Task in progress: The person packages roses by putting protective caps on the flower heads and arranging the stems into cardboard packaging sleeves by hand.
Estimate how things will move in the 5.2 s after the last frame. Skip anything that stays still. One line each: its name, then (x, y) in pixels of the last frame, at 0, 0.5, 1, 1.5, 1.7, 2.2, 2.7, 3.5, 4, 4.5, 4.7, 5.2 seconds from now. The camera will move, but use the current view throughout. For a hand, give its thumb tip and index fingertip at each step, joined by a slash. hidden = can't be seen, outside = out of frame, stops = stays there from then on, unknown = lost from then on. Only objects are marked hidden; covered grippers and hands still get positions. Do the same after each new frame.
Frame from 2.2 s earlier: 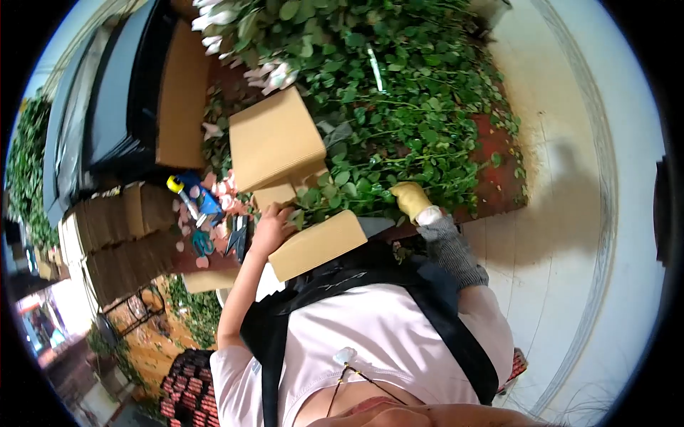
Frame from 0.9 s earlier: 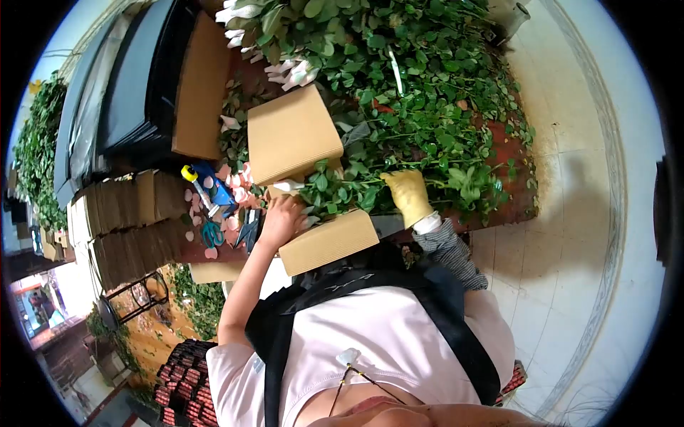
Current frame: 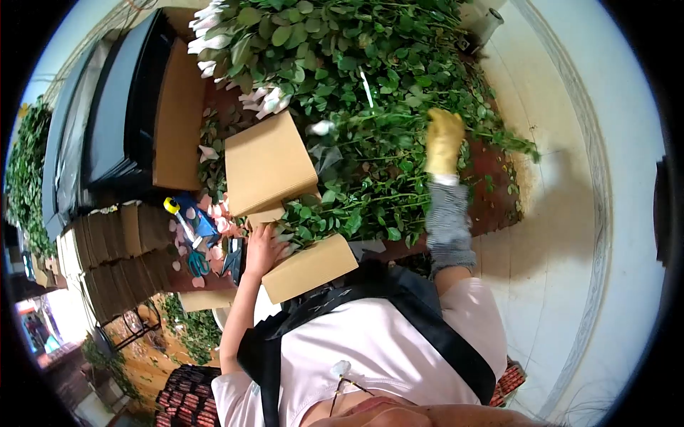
long-stemmed rose: (415, 121) (359, 202) (367, 205) hidden hidden hidden hidden hidden hidden hidden hidden hidden
long-stemmed rose: hidden hidden hidden (392, 110) (398, 126) (409, 116) (399, 93) (356, 186) (342, 200) hidden hidden hidden
white mesh bud cap: hidden hidden hidden hidden hidden hidden hidden (286, 251) (286, 251) (284, 250) (238, 252) hidden
left hand: (285, 243)/(274, 225) (284, 244)/(275, 225) (284, 243)/(275, 224) (286, 243)/(276, 224) (285, 243)/(275, 225) (284, 242)/(274, 224) (284, 242)/(274, 224) (285, 242)/(272, 228) (255, 247)/(254, 242) (276, 251)/(275, 254) (225, 257)/(230, 257) (261, 242)/(263, 245)
right hand: (436, 117)/(433, 110) (378, 199)/(374, 193) (369, 153)/(365, 138) (406, 111)/(404, 106) (413, 125)/(412, 126) (437, 120)/(435, 112) (440, 110)/(445, 101) (394, 192)/(388, 184) (357, 209)/(347, 186) (296, 247)/(300, 242) (301, 248)/(304, 242) (307, 237)/(299, 229)

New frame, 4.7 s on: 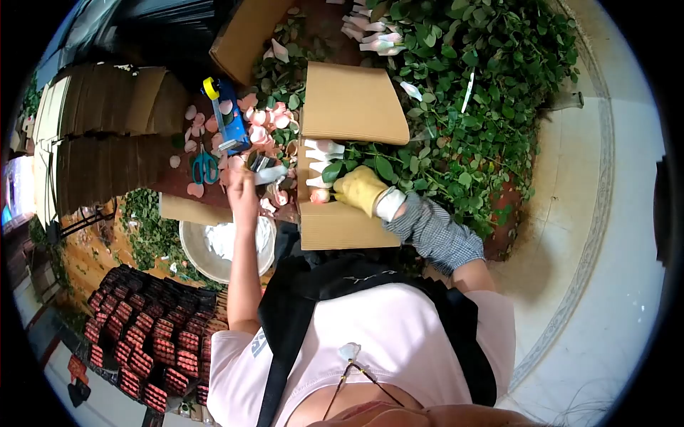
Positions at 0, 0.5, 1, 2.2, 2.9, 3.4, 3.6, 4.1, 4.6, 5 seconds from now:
white mesh bud cap: (325, 146) (325, 146) (325, 146) (304, 161) hidden hidden hidden hidden hidden hidden
left hand: (253, 175)/(259, 178) (304, 176)/(303, 179) (320, 170)/(314, 171) (294, 169)/(288, 168) (309, 175)/(309, 173) (304, 175)/(307, 170) (301, 175)/(304, 170) (330, 196)/(327, 194) (333, 197)/(328, 196) (340, 197)/(334, 195)
right hand: (339, 199)/(343, 193) (350, 190)/(344, 179) (343, 177)/(346, 171) (346, 151)/(352, 152) (331, 195)/(330, 183) (323, 193)/(332, 181) (326, 196)/(331, 183) (338, 183)/(329, 180) (330, 167)/(340, 159) (333, 169)/(331, 153)

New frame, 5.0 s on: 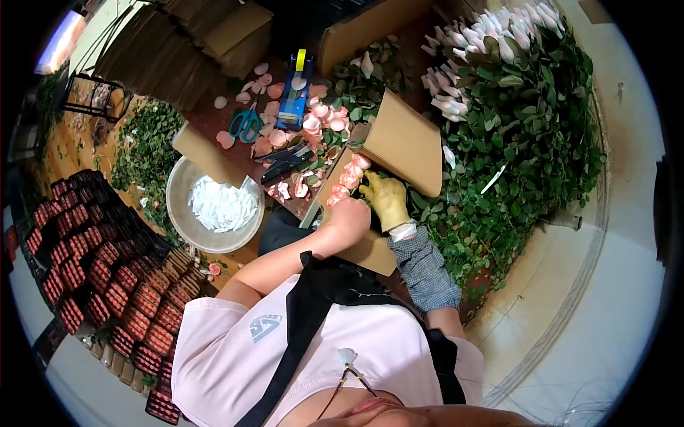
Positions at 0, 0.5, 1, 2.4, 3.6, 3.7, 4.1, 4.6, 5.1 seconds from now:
corrugated cardboard sleeve: (381, 192) (381, 192) (381, 192) (376, 203) (377, 204) (377, 207) (383, 208) (377, 192) (389, 190)
small cardboard divider: hidden hidden (238, 29) (238, 29) (357, 186) (358, 188) (349, 187) (351, 173) (369, 173)
long-stemmed rose: hidden hidden hidden hidden hidden hidden (492, 243) (492, 243) (478, 220)
left hand: (360, 214)/(354, 211) (365, 206)/(358, 192) (366, 212)/(353, 202) (281, 118)/(275, 111) (353, 185)/(339, 180) (356, 188)/(341, 182) (360, 275)/(368, 264) (364, 213)/(355, 201) (366, 211)/(364, 202)
right hand: (362, 189)/(368, 174) (371, 184)/(369, 175) (370, 183)/(375, 168) (358, 209)/(364, 177) (375, 200)/(378, 188) (379, 193)/(386, 182) (354, 211)/(369, 172) (357, 197)/(369, 167) (470, 216)/(474, 213)

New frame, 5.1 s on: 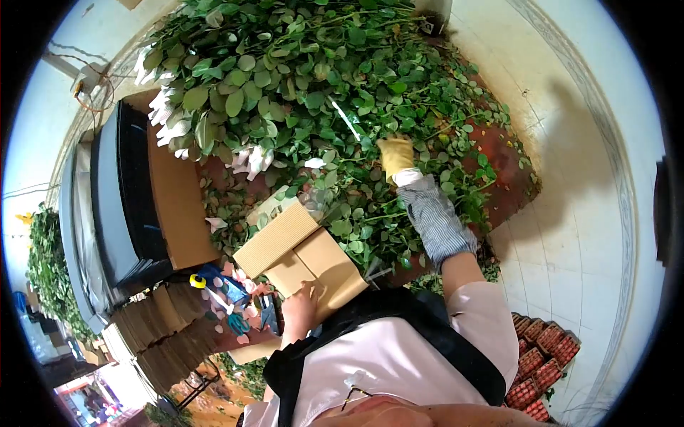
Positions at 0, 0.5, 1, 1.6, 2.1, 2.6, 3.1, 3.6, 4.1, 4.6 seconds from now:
long-stemmed rose: (392, 147) (388, 161) (397, 249) (392, 246) (392, 246) (392, 246) hidden hidden hidden hidden
long-stemmed rose: hidden hidden hidden hidden (275, 29) (274, 29) (353, 215) (386, 244) (378, 256) hidden
bunch of capped roses: hidden hidden hidden hidden hidden hidden hidden (288, 87) (288, 87) (292, 69)
left hand: (316, 289)/(310, 285) (314, 288)/(304, 278) (314, 296)/(305, 282) (312, 294)/(306, 287) (310, 296)/(305, 290) (312, 296)/(306, 289) (311, 291)/(307, 280) (305, 299)/(303, 278) stops
right hand: (383, 159)/(383, 149) (411, 159)/(396, 153) (388, 257)/(391, 262) (387, 238)/(380, 221) (274, 23)/outside (268, 35)/(263, 27) (350, 202)/(336, 205) (384, 240)/(382, 241) (314, 144)/(296, 117) (280, 66)/(274, 56)

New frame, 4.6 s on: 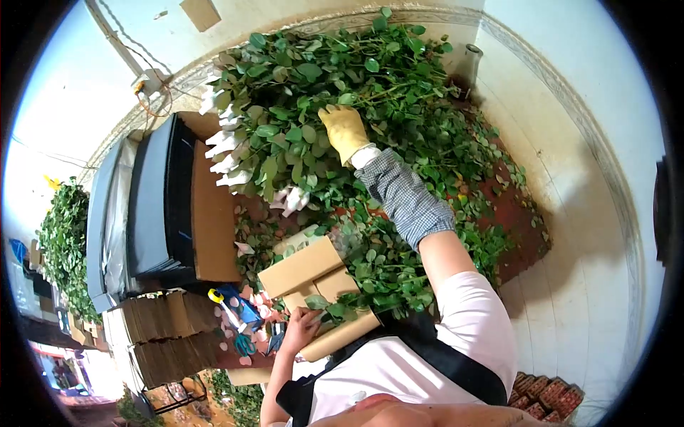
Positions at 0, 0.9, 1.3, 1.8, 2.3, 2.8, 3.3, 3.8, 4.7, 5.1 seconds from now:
bunch of capped roses: (337, 123) (363, 193) (363, 201) (378, 212) (375, 193) (372, 204) stops
long-stemmed rose: hidden hidden hidden hidden hidden (316, 133) (304, 143) (397, 277) hidden hidden
long-stemmed rose: hidden hidden hidden hidden hidden hidden hidden hidden (332, 124) (310, 137)
left hand: (319, 325)/(319, 312) (318, 324)/(319, 311) (317, 323)/(318, 311) (318, 322)/(318, 310) (317, 323)/(317, 311) (318, 323)/(319, 311) (318, 323)/(318, 311) (318, 324)/(313, 315) (319, 321)/(310, 300) (320, 321)/(310, 299)
right hand: (327, 118)/(324, 109) (357, 203)/(358, 204) (355, 203)/(349, 199) (376, 219)/(374, 214) (377, 195)/(369, 185) (340, 197)/(332, 176) (306, 143)/(293, 133) (402, 282)/(399, 281) (348, 129)/(341, 116) (344, 114)/(327, 98)

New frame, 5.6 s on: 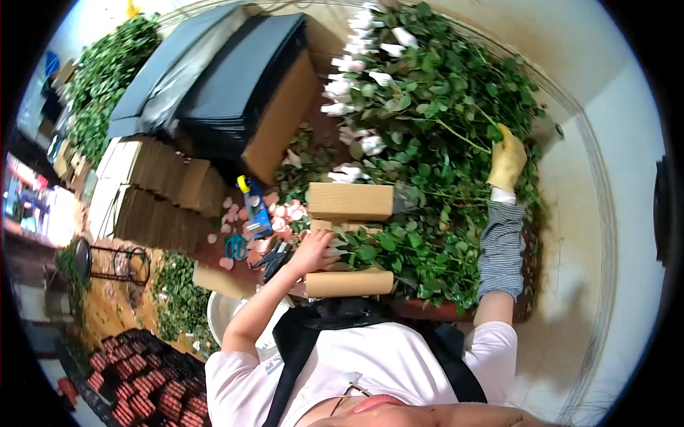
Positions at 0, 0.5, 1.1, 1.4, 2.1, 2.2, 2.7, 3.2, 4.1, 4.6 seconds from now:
long-stemmed rose: (465, 137) (463, 146) (462, 158) (443, 188) (453, 192) (436, 215) (416, 249) (421, 252) hidden hidden
long-stemmed rose: hidden hidden hidden hidden hidden hidden hidden hidden (439, 197) (407, 255)
right hand: (502, 142)/(501, 124) (485, 154)/(486, 148) (482, 165)/(482, 154) (455, 204)/(455, 201) (485, 227)/(484, 217) (474, 241)/(471, 229) (437, 254)/(435, 246) (442, 210)/(446, 193) (465, 227)/(463, 208) (413, 260)/(412, 252)

